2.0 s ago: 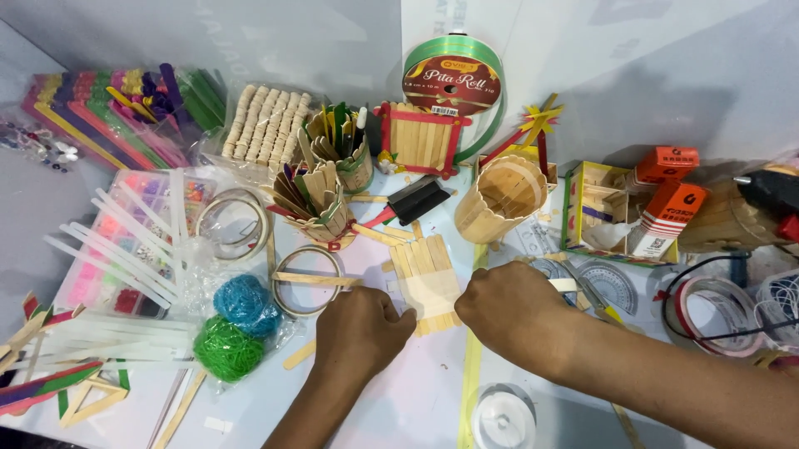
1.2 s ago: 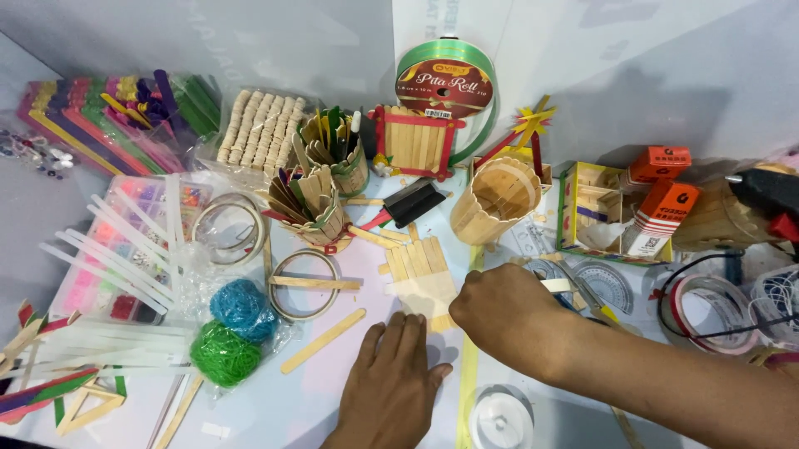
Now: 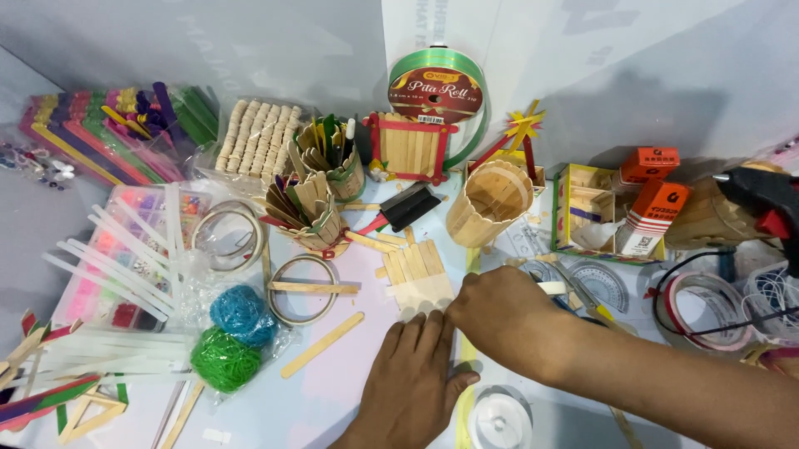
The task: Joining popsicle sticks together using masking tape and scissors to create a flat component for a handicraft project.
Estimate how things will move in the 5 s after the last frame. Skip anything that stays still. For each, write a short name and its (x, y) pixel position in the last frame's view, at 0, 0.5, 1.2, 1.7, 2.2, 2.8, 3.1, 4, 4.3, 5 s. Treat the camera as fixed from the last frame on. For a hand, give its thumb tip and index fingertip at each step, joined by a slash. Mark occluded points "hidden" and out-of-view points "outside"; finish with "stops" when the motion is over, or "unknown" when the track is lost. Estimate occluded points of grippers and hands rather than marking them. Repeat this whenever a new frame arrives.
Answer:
cream masking tape roll: (549, 293) (492, 295) (490, 296) (479, 277) (475, 272) (464, 269) (464, 267) (473, 269) (472, 270) (450, 249)
black-handled scissors: (584, 327) (584, 327) (584, 327) (584, 327) (558, 329) (556, 328) (558, 347) (481, 340) (471, 331) (468, 325)
taped popsicle stick panel: (421, 284) (421, 284) (419, 284) (414, 278) (414, 273) (410, 275) (410, 274) (410, 273) (408, 270) (402, 269)
left hand: (479, 373)/(450, 315) (481, 374)/(452, 307) (446, 337)/(437, 300) (462, 301)/(458, 284) (448, 296)/(440, 298) (440, 294)/(424, 302) (439, 294)/(427, 299) (450, 298)/(433, 304) (447, 300)/(434, 303) (426, 278)/(418, 281)
right hand: (489, 315)/(482, 326) (514, 298)/(507, 306) (501, 304)/(498, 303) (482, 288)/(476, 245) (572, 381)/(570, 324) (578, 362)/(568, 317) (583, 385)/(566, 332) (491, 383)/(485, 330) (479, 368)/(473, 319) (479, 361)/(471, 313)

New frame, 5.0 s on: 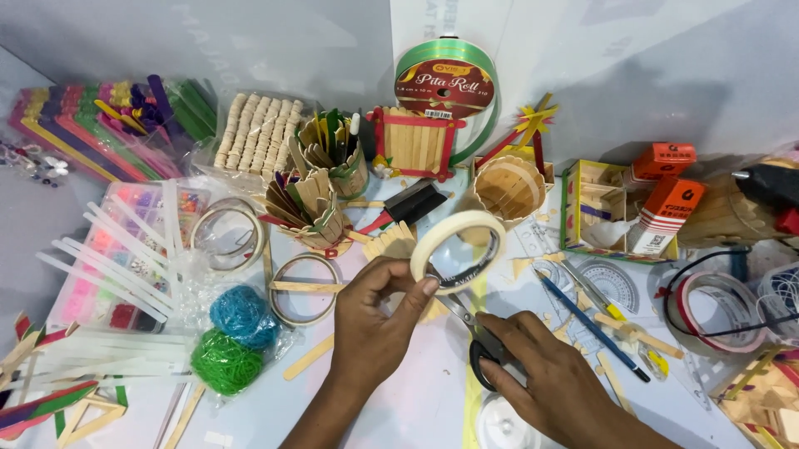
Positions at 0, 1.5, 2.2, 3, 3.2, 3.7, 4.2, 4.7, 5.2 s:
cream masking tape roll: (458, 252) (443, 248) (456, 274) (547, 345) (566, 333) (532, 330) (507, 327) (510, 312) (558, 287)
black-handled scissors: (474, 328) (488, 318) (559, 332) (574, 360) stops
taped popsicle stick panel: (408, 272) (423, 275) (423, 277) (420, 277) (424, 279) (418, 297) stops
left hand: (433, 281)/(425, 284) (409, 267)/(415, 271) (422, 282)/(420, 293) (434, 311)/(445, 298) (438, 329)/(450, 292) (422, 333)/(425, 330) (438, 333)/(432, 345) (428, 339)/(426, 351) (417, 341)/(412, 358)
right hand: (486, 364)/(477, 316) (502, 354)/(496, 317) (573, 371)/(582, 338) (562, 354)/(535, 336) (586, 338)/(556, 321) (564, 340)/(529, 316) (526, 341)/(491, 317) (488, 313)/(509, 326) (469, 315)/(483, 307)

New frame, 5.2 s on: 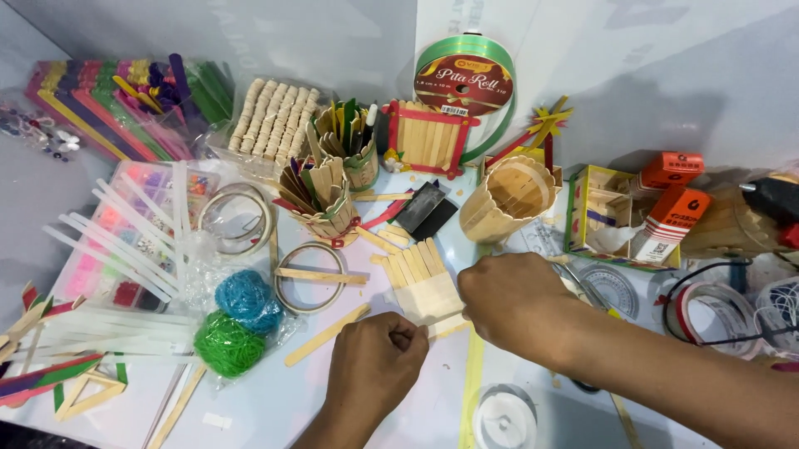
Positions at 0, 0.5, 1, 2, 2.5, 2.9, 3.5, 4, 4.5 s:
cream masking tape roll: (562, 287) (556, 289) (552, 291) (545, 296) (544, 296) (543, 295) (549, 297) (511, 304) (513, 303)
left hand: (421, 333)/(415, 349) (420, 332)/(409, 353) (419, 332)/(411, 349) (413, 334)/(404, 353) (408, 329)/(382, 352) (425, 334)/(423, 333) (480, 388)/(457, 323) (474, 389)/(452, 325) (481, 379)/(465, 318)
right hand: (472, 310)/(487, 303) (485, 306)/(471, 301) (468, 311)/(486, 293) (486, 310)/(470, 309) (488, 310)/(467, 312) (481, 308)/(465, 311) (483, 313)/(467, 301) (495, 305)/(518, 315) (515, 311)/(499, 296)

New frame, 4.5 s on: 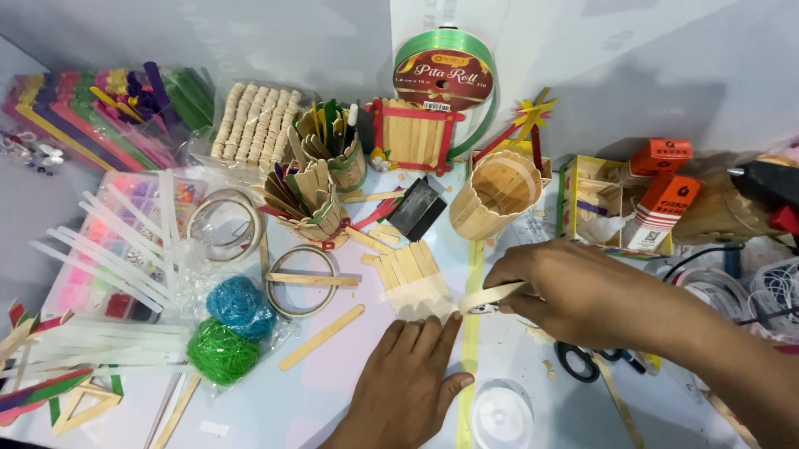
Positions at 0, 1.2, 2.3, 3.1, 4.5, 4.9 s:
cream masking tape roll: (502, 298) (464, 286) (477, 285) (465, 279) (507, 318) (507, 312)
black-handled scissors: (572, 349) (559, 321) (494, 348) (490, 337) (570, 368) (570, 368)
left hand: (473, 375)/(456, 315) (440, 313)/(431, 317) (452, 315)/(447, 304) (436, 309)/(433, 299) (427, 306)/(435, 314) (436, 320)/(430, 334)
right hand: (504, 306)/(488, 292) (572, 355)/(569, 319) (499, 394)/(496, 341) (496, 381)/(490, 342) (534, 322)/(515, 305) (526, 323)/(500, 302)

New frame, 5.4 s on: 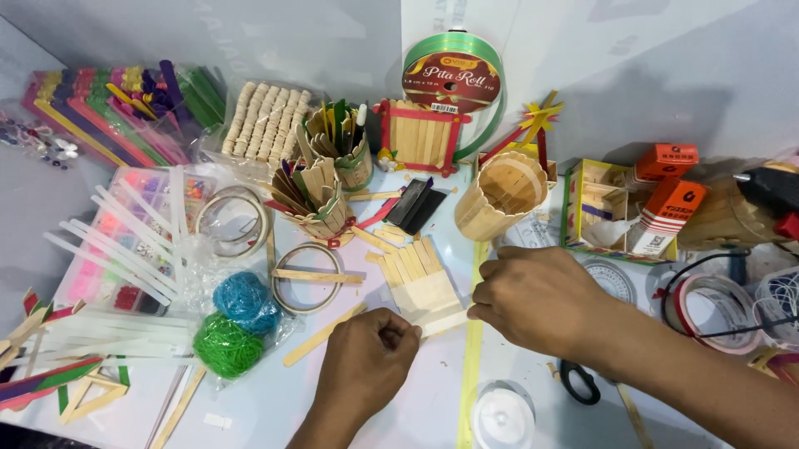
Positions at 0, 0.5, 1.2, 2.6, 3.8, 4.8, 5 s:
cream masking tape roll: hidden hidden hidden (550, 299) (514, 302) (491, 294) (485, 286)
black-handled scissors: (572, 369) (572, 369) (572, 369) (572, 369) (572, 369) (572, 369) (573, 338)
left hand: (416, 332)/(411, 347) (415, 338)/(409, 351) (412, 341)/(408, 354) (428, 338)/(431, 328) (487, 381)/(467, 318) (470, 323)/(466, 303) (463, 313)/(457, 312)
right hand: (471, 310)/(502, 312) (471, 310)/(494, 309) (488, 302)/(497, 315) (487, 308)/(472, 316) (515, 302)/(516, 299) (570, 313)/(561, 290) (597, 392)/(578, 333)

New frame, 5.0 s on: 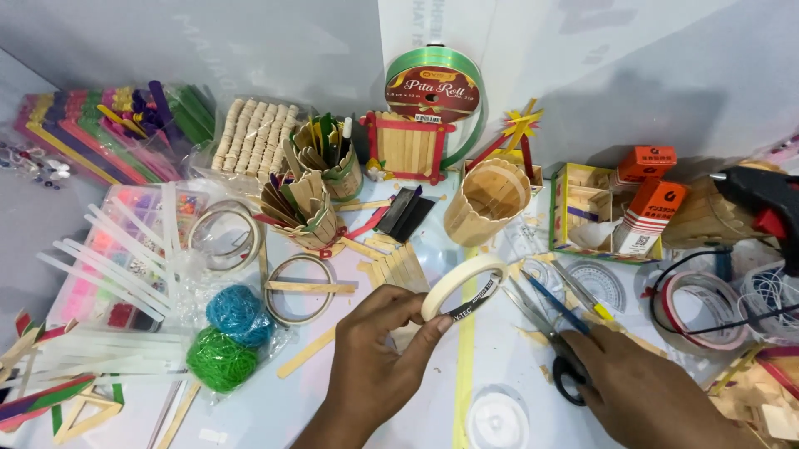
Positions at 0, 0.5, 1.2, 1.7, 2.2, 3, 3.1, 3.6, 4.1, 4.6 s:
cream masking tape roll: (464, 291) (467, 283) (477, 280) (472, 280) (400, 305) (330, 345) (322, 349) stops
black-handled scissors: (553, 339) (567, 351) (498, 353) (485, 339) (498, 341) (563, 347) (560, 344) (553, 348) stops
taped popsicle stick panel: (402, 287) (406, 285) (407, 286) (405, 285) (415, 293) (415, 293) (415, 293) (420, 320) (410, 313) (449, 331)
white round plastic jar: (497, 420) (497, 420) (497, 420) (497, 420) (497, 420) (497, 420) (497, 420) (490, 432) (497, 405) (497, 357)
plain wooden popsicle stick: (308, 287) (308, 287) (308, 287) (308, 287) (308, 287) (308, 287) (308, 287) (308, 287) (292, 281) (308, 279)
left hand: (444, 318)/(438, 317) (447, 312)/(435, 319) (454, 310)/(447, 307) (452, 311)/(446, 303) (372, 330)/(370, 312) (366, 340)/(374, 312) (397, 332)/(410, 305) (425, 282)/(436, 291) (379, 299)/(352, 292) (416, 306)/(413, 269)
right hand: (585, 392)/(565, 334) (582, 398)/(579, 351) (506, 398)/(503, 350) (491, 379)/(489, 336) (493, 381)/(496, 349) (579, 390)/(576, 349) (577, 381)/(570, 348) outside/(463, 385) outside/(480, 370) (503, 400)/(493, 324)

